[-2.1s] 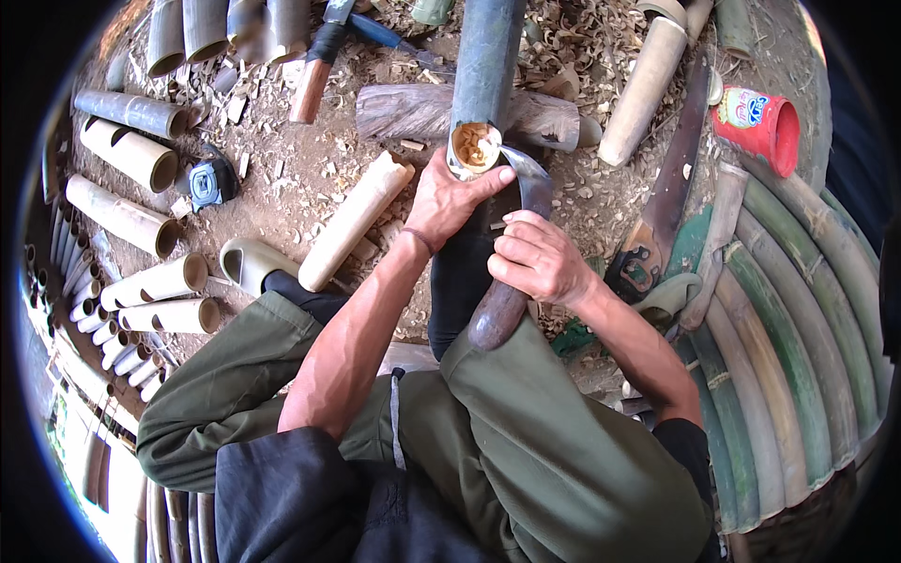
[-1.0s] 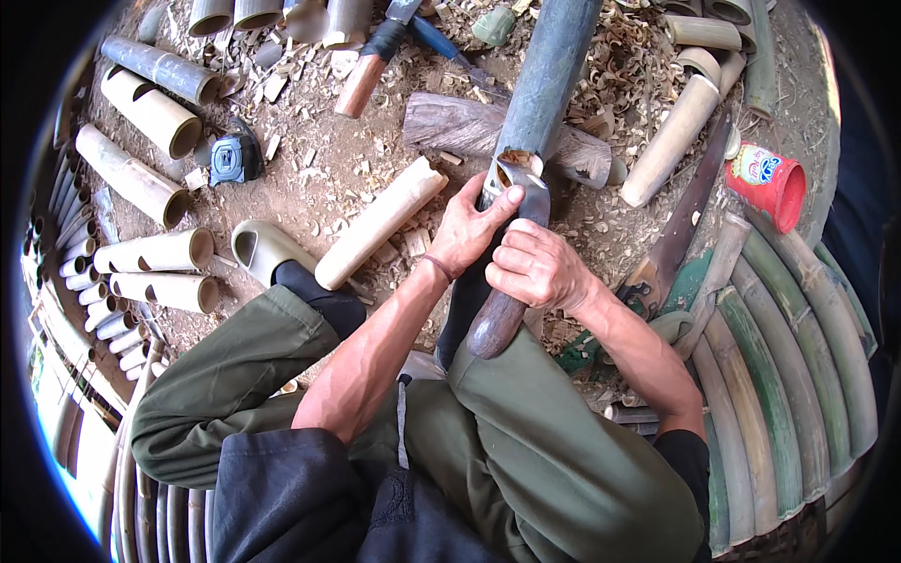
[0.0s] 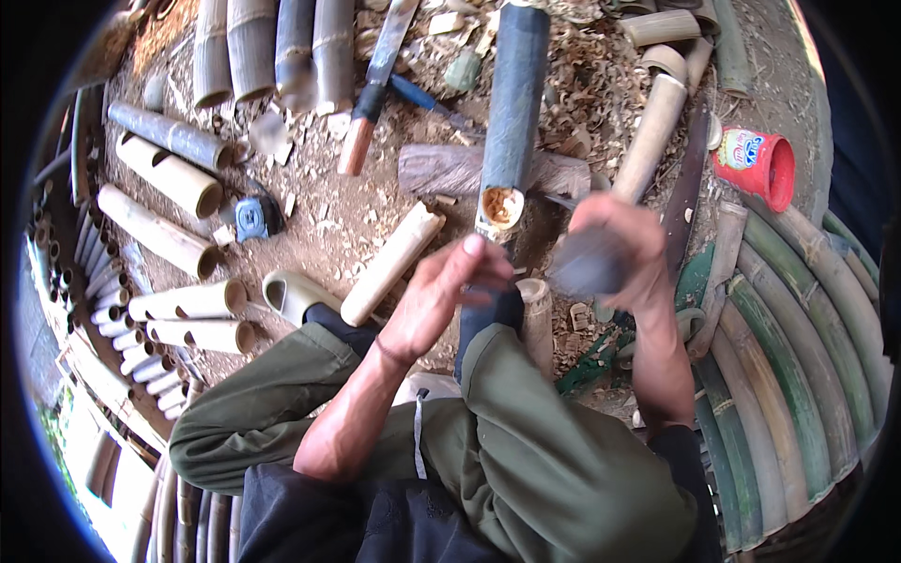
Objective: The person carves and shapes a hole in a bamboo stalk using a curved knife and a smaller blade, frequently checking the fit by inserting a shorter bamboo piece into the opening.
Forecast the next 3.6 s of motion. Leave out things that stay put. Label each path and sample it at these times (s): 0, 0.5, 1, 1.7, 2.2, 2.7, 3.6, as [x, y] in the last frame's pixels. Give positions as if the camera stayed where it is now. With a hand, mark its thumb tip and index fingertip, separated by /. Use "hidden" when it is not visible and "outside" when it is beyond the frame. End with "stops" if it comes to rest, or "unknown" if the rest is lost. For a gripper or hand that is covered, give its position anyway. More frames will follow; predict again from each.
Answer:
curved knife with dark handle: [591, 260] [632, 253] [556, 250] [491, 274] [500, 266] [528, 273] [492, 274]
left hand: [492, 245]/[503, 262] [611, 362]/[591, 339] [537, 232]/[562, 247] [496, 264]/[482, 282] [511, 255]/[508, 268] [526, 250]/[546, 259] [493, 248]/[485, 283]
right hand: [572, 247]/[574, 233] [633, 265]/[613, 241] [584, 258]/[580, 246] [483, 300]/[494, 270] [505, 304]/[513, 265] [554, 295]/[548, 269] [488, 297]/[497, 271]

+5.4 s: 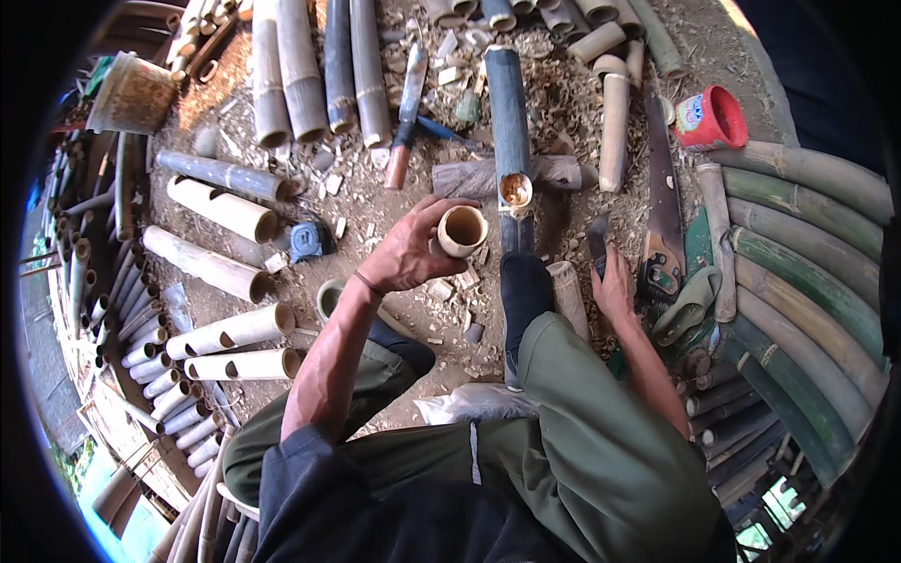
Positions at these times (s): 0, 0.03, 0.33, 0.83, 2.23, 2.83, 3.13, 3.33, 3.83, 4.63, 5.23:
short pale bamboo tube: [458, 234] [458, 233] [467, 205] [480, 215] hidden [519, 180] [527, 180] [536, 179] [536, 174] [523, 188] [523, 188]
thick pale green bamboo mallet: [567, 296] [567, 296] [567, 296] [567, 296] [586, 223] [647, 190] [606, 220] [758, 220] [641, 231] [592, 318] [592, 318]
left hand: [466, 265]/[467, 210] [469, 266]/[468, 209] [512, 235]/[466, 169] [507, 247]/[489, 182] [565, 203]/[563, 149] [529, 208]/[533, 163] [538, 204]/[539, 160] [546, 209]/[548, 164] [549, 201]/[547, 157] [373, 145]/[356, 159] [291, 180]/[256, 200]
right hand: [595, 269]/[609, 243] [594, 273]/[609, 247] [566, 332]/[581, 311] [570, 352]/[584, 330] [583, 309]/[643, 226] [632, 305]/[679, 205] [610, 284]/[650, 205] [625, 306]/[666, 231] [619, 302]/[647, 243] [565, 259]/[586, 239] [591, 286]/[610, 269]

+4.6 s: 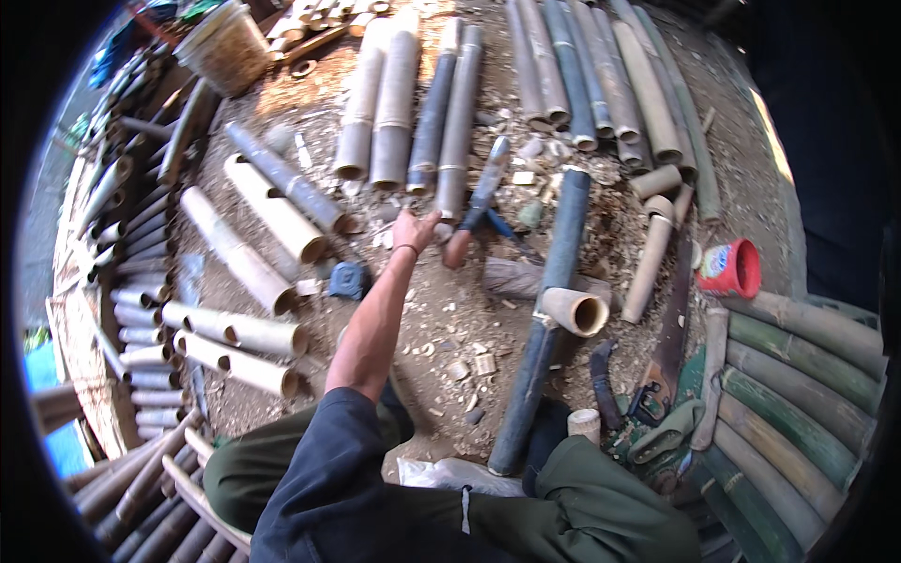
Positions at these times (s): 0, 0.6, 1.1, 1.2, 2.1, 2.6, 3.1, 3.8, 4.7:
dark blue-green bamboo stalk with carved hole: [546, 318] [546, 318] [546, 318] [546, 318] [546, 318] [525, 306] [502, 303] [508, 299] [510, 284]
short pale bamboo tube: [572, 310] [572, 310] [572, 310] [572, 310] [572, 310] [517, 268] [492, 276] [529, 269] [534, 238]
gray-brown bamboo stalk: [289, 179] [283, 170] [310, 194] [295, 215] [690, 325] [606, 312] [530, 303] [535, 309] [535, 309]
left hand: [435, 214]/[414, 220] [349, 215]/[311, 218] [312, 221]/[351, 212] [309, 220]/[337, 214] [555, 398]/[550, 368] [516, 377]/[504, 358] [516, 378]/[487, 344] [518, 376]/[486, 336] [518, 366]/[488, 328]
right hand: [569, 369]/[592, 355] [585, 398]/[606, 387] [596, 415]/[614, 406] [593, 418]/[610, 409] [665, 362]/[637, 327] [574, 338]/[584, 328] [520, 345]/[535, 332] [581, 384]/[600, 372] [638, 407]/[643, 394]

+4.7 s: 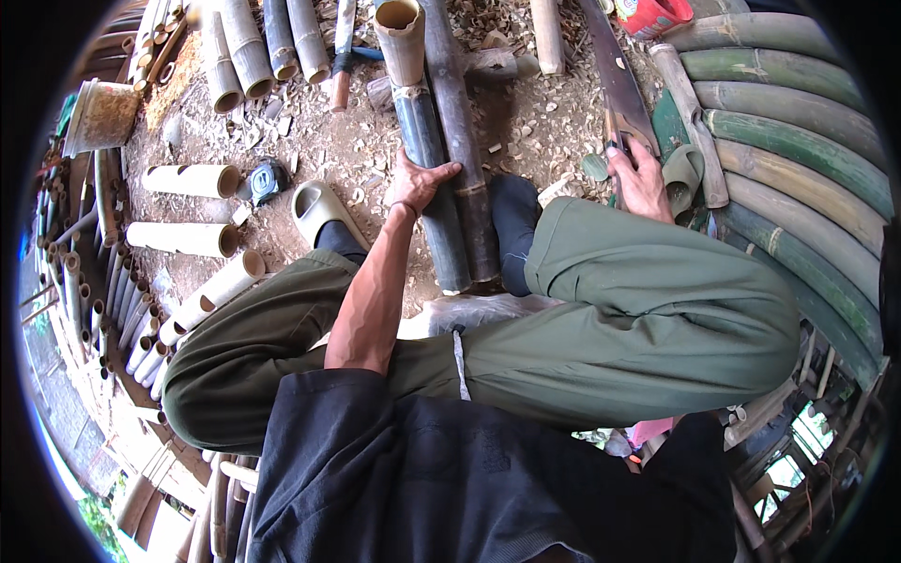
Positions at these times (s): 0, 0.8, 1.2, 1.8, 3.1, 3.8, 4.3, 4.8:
dark blue-green bamboo stalk with carved hole: [411, 96] [414, 97] [422, 132] [412, 95] [245, 137] [329, 71] [328, 72] [334, 80]
short pale bamboo tube: [401, 39] [410, 47] [424, 94] [423, 111] [272, 99] [397, 39] [399, 41] [404, 46]
small thin blade: [615, 158] [547, 128] [492, 93] [485, 91] hidden hidden hidden hidden
machete with wooden handle: [343, 42] [343, 42] [343, 42] [343, 42] [369, 16] outside [503, 30] [503, 49]
left hand: [459, 167]/[416, 150] [465, 171]/[416, 150] [466, 180]/[420, 157] [464, 178]/[415, 156] [278, 153]/[275, 150] [347, 123]/[354, 114] [348, 122]/[356, 115] [357, 133]/[360, 121]
right hand: [611, 150]/[611, 139] [554, 142]/[547, 127] [497, 95]/[498, 89] [492, 94]/[492, 89] [383, 55]/[379, 46] [570, 32]/[566, 26] [550, 58]/[543, 42] [559, 54]/[549, 45]

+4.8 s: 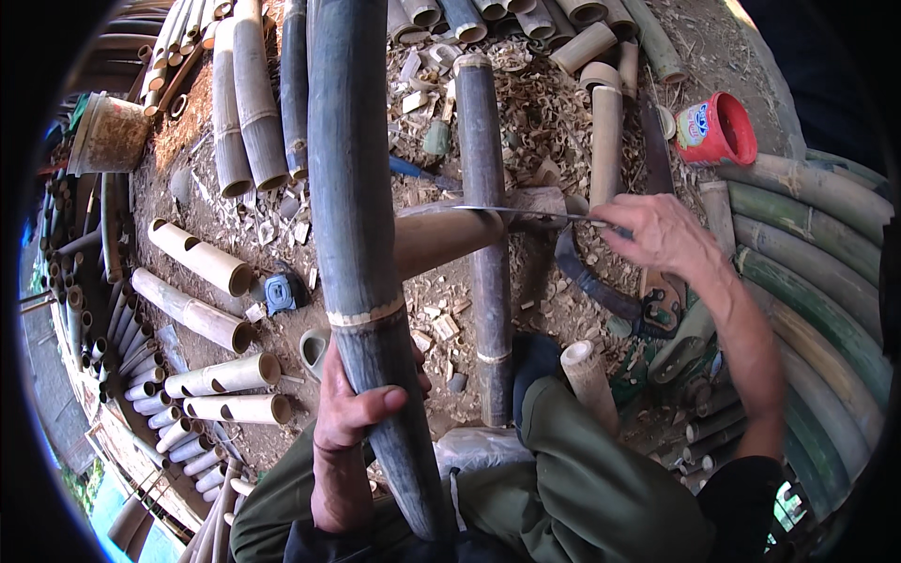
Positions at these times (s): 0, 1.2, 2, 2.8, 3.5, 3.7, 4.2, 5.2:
dark blue-green bamboo stalk with carved hole: [365, 305] [218, 215] [240, 166] stops
short pale bamboo tube: [448, 238] [174, 238] [196, 173] stops
thick pale green bamboo mallet: [588, 383] [588, 383] [588, 383] [600, 382] [609, 381] [628, 360] [671, 248] [692, 122]
gray-brown bamboo stalk: [489, 249] [489, 249] [485, 252] [485, 218] stops
machete with wooden handle: [556, 215] [769, 188] [715, 309] [539, 231] [412, 219] [407, 183] [412, 204] [410, 207]
left hand: [400, 395]/[393, 330] [261, 251]/[198, 223] [499, 268]/[477, 252] [553, 277]/[540, 261] [384, 232]/[348, 239] [381, 202]/[343, 216] [389, 213]/[338, 221] [391, 219]/[344, 227]
right hand: [617, 233]/[606, 215] [763, 209]/[769, 198] [691, 350]/[711, 326] [541, 347]/[607, 287] [611, 413]/[617, 368] [644, 399]/[614, 369] [679, 351]/[656, 289] [667, 149]/[700, 111]

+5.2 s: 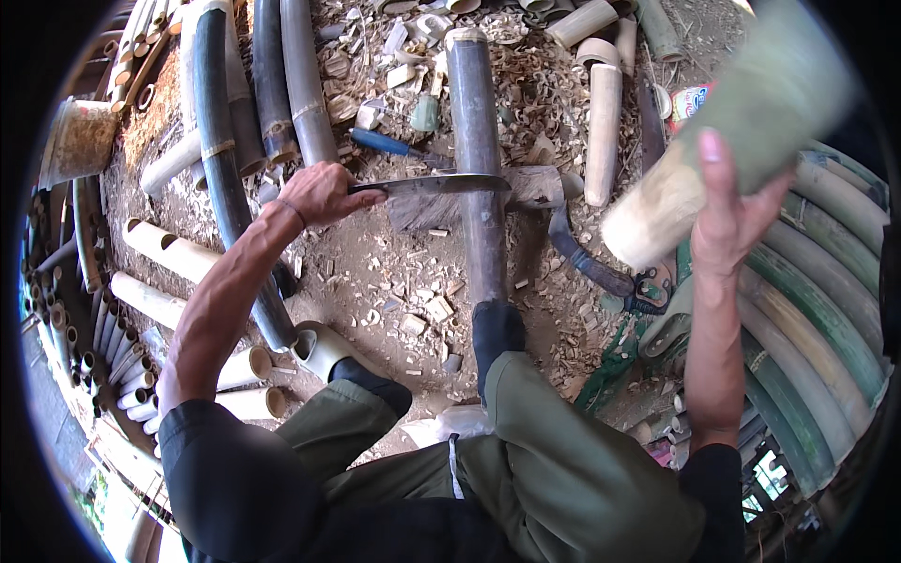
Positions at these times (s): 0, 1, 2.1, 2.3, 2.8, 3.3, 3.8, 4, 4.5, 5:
thick pale green bamboo mallet: [732, 141] [660, 185] [550, 312] [501, 401] [573, 237] [558, 352] [646, 238] [685, 202] [663, 140] [511, 197]
machete with wooden handle: [404, 184] [399, 254] [401, 237] [398, 237] [398, 227] [402, 230] [406, 173] [405, 177] [398, 183] [392, 186]
left hand: [385, 199]/[334, 208] [368, 267]/[356, 259] [366, 244]/[355, 245] [366, 241]/[354, 241] [371, 232]/[360, 235] [382, 242]/[362, 220] [379, 184]/[328, 189] [373, 189]/[321, 195] [375, 195]/[320, 201] [373, 202]/[325, 205]
right hand: [694, 154]/[725, 117] [640, 253]/[669, 181] [577, 291]/[547, 275] [569, 309]/[529, 282] [591, 285]/[561, 253] [613, 358]/[591, 302] [649, 342]/[664, 255] [661, 281]/[691, 190] [580, 186]/[642, 103] [541, 240]/[560, 153]

